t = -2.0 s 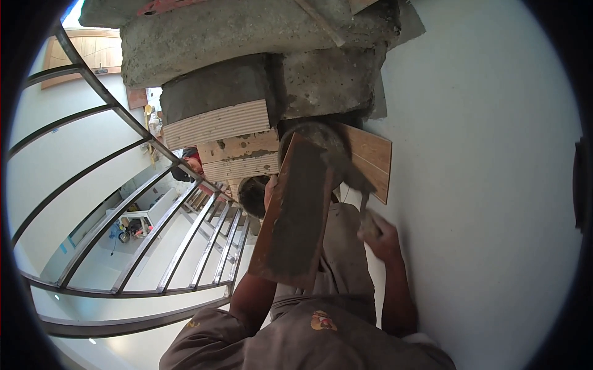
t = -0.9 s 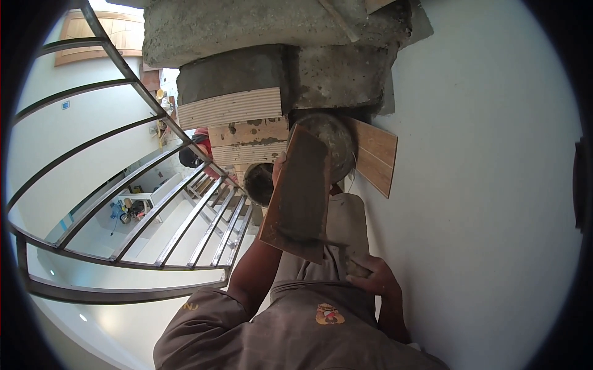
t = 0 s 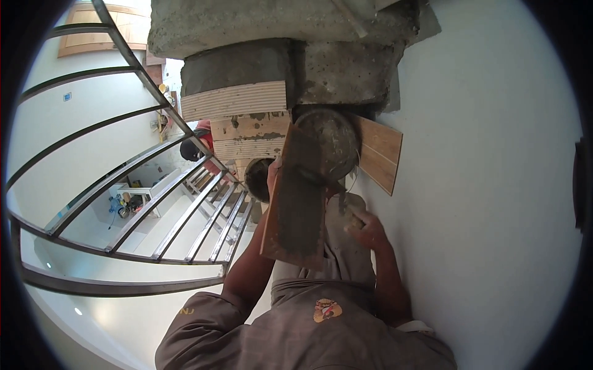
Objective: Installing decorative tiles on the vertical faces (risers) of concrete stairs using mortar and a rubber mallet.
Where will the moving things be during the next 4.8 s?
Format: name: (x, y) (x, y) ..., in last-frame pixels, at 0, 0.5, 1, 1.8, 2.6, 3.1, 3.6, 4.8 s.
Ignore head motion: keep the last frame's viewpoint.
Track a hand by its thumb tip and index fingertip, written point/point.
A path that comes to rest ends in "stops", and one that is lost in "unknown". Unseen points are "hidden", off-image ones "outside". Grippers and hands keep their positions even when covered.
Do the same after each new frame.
wood-look tile plank: (297, 199) (300, 196) (288, 200) (239, 153) (246, 81) (229, 68) stops
wooden-handled trowel: (332, 188) (344, 250) (345, 170) hidden (334, 168) stops
left hand: (272, 159)/(300, 155) (281, 158)/(313, 157) (263, 179)/(289, 171) (225, 148)/(254, 115) (234, 102)/(237, 100) (217, 85)/(219, 88) (216, 85)/(216, 94) (198, 84)/(179, 89)
right hand: (348, 230)/(350, 207) (354, 294)/(360, 269) (349, 202)/(357, 193) (294, 236)/(294, 213) (345, 77)/(350, 76) (295, 51)/(301, 51) (292, 51)/(299, 52) (295, 48)/(305, 59)

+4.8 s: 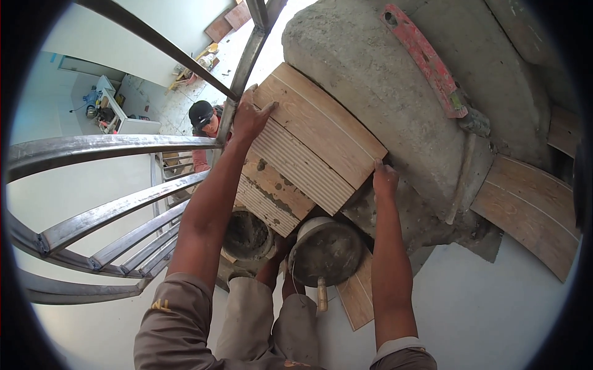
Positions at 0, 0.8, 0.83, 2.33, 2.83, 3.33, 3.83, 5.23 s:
rubber mallet: (469, 153) (469, 153) (469, 153) (384, 152) (384, 130) (412, 175) (398, 213) (342, 87)
left hand: (277, 104)/(254, 85) (331, 159)/(311, 118) (333, 160)/(314, 119) (332, 159)/(304, 118) unknown
right hand: (379, 159)/(375, 173) (473, 148)/(483, 154) (471, 153)/(481, 158) (363, 135)/(369, 130) (359, 118)/(367, 116) (385, 151)/(388, 144) (384, 194)/(388, 185) (314, 84)/(322, 84)

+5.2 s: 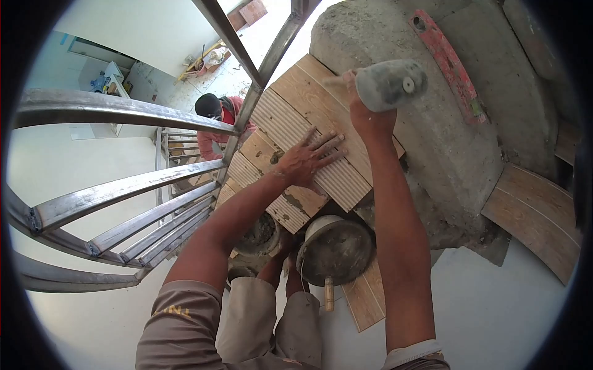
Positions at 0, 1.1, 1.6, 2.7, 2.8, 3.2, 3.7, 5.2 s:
rubber mallet: (371, 85) (365, 81) (377, 94) (334, 226) (333, 226) (333, 223) (337, 243) (375, 141)
right hand: (346, 78)/(352, 79) (342, 78)/(351, 76) (353, 85)/(358, 85) (333, 237)/(339, 231) (333, 236)/(338, 230) (334, 233)/(339, 228) (335, 254)/(341, 252) (372, 155)/(384, 140)

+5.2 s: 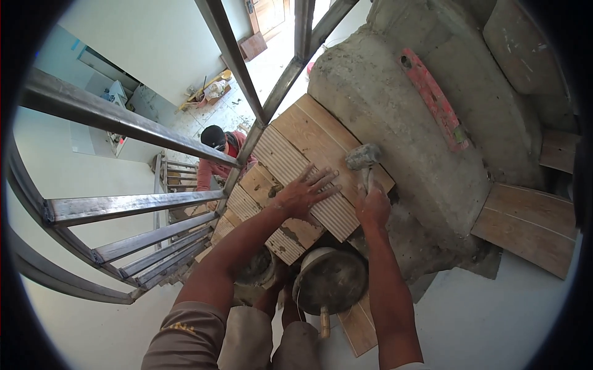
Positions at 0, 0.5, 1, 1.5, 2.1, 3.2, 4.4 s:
rubber mallet: (365, 174) (372, 193) (386, 265) (402, 233) (399, 241) stops
left hand: (315, 227)/(342, 187) (316, 226)/(341, 185) (330, 267)/(321, 233) (236, 290)/(209, 255) (88, 291)/(39, 230) (92, 287)/(79, 256) (87, 283)/(76, 258)
right hand: (362, 187)/(373, 173) (362, 198)/(370, 188) (380, 265)/(378, 268) (395, 244)/(405, 241) (422, 248)/(421, 245) unknown

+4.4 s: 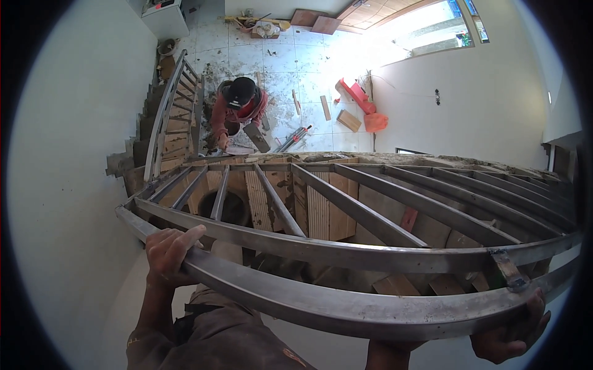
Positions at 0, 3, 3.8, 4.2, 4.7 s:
left hand: (211, 255)/(199, 228) (206, 260)/(205, 242) (204, 259)/(204, 247) stops

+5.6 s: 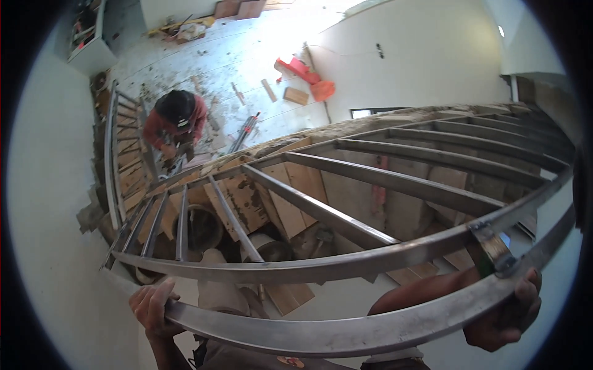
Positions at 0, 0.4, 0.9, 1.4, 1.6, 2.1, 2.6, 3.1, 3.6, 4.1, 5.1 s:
left hand: (194, 305)/(168, 282) (196, 302)/(164, 275) (183, 299)/(165, 279) (180, 303)/(168, 285) (178, 299)/(173, 286) (171, 304)/(167, 293) (167, 293)/(164, 284) (163, 289)/(160, 279) (168, 289)/(164, 280) (172, 301)/(167, 292) (164, 272)/(126, 251)
right hand: (500, 270)/(522, 319) (494, 326)/(532, 315) (498, 349)/(530, 293) (501, 335)/(520, 283) (504, 336)/(526, 284) (503, 357)/(528, 312) (502, 354)/(518, 315) (499, 349)/(509, 316) (494, 357)/(502, 328) (500, 334)/(517, 296) (337, 256)/(336, 251)

